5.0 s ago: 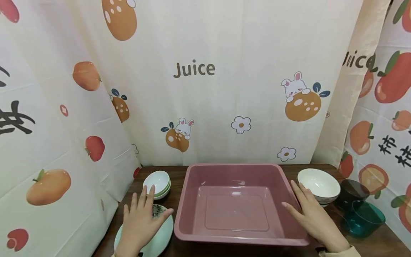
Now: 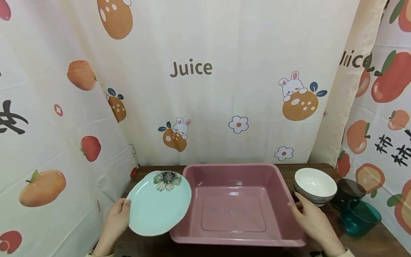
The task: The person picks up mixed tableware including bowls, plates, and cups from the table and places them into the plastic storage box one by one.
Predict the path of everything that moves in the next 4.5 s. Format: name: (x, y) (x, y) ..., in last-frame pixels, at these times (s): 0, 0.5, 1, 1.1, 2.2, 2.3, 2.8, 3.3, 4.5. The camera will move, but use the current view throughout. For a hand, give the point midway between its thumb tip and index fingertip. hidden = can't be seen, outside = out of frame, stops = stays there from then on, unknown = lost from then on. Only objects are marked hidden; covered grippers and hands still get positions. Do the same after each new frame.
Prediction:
mint green plate with flower print: (159, 203) (178, 198) (200, 200) (204, 201) (219, 204) (219, 204) (220, 199) (223, 186) (217, 203)
left hand: (127, 203) (147, 196) (171, 193) (175, 193) (188, 194) (188, 194) (189, 188) (177, 188) (180, 209)
right hand: (294, 199) (289, 187) (264, 183) (259, 182) (240, 183) (240, 182) (242, 177) (245, 166) (232, 184)

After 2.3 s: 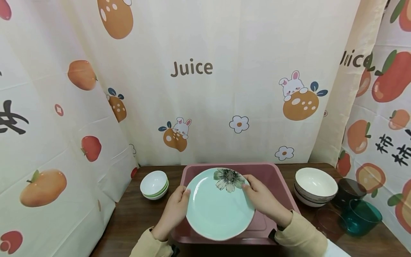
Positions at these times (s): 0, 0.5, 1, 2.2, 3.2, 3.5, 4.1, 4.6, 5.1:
mint green plate with flower print: (220, 204) (221, 199) (224, 186) (218, 203) (216, 210) (216, 211) stops
left hand: (189, 194) (190, 188) (178, 187) (181, 208) stops
right hand: (241, 182) (242, 177) (246, 166) (233, 183) (228, 192) (229, 193) (233, 200) (233, 202) (236, 204)

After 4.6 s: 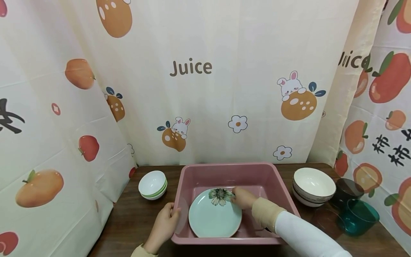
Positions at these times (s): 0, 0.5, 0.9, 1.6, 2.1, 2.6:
right hand: (232, 201) (234, 204) (235, 206) (234, 202) (228, 197) (239, 168)

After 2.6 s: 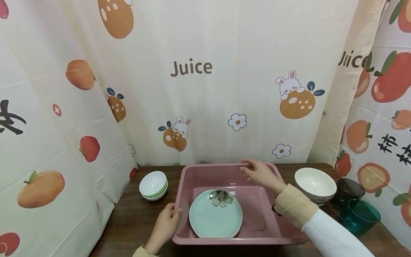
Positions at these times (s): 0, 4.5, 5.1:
white bowl with dark rim: (315, 184) hidden (282, 160)

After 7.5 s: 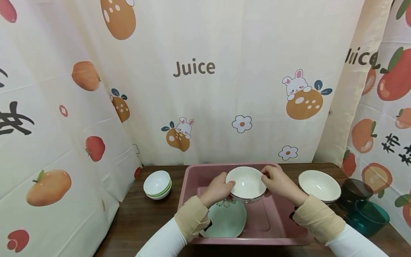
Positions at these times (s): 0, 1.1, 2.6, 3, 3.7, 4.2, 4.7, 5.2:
white bowl with dark rim: (247, 184) (232, 182) (218, 203) (218, 207) stops
left hand: (235, 184) (219, 178) (211, 190) (212, 194) (210, 199) unknown
right hand: (261, 178) (275, 181) (295, 199) stops

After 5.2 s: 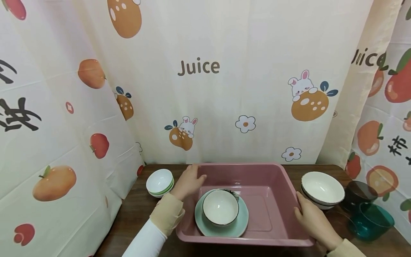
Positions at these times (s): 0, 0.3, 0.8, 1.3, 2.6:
left hand: (203, 172) (193, 175) (186, 192) (188, 200) unknown
right hand: (299, 200) (299, 200) (298, 200) (298, 200) (315, 168)

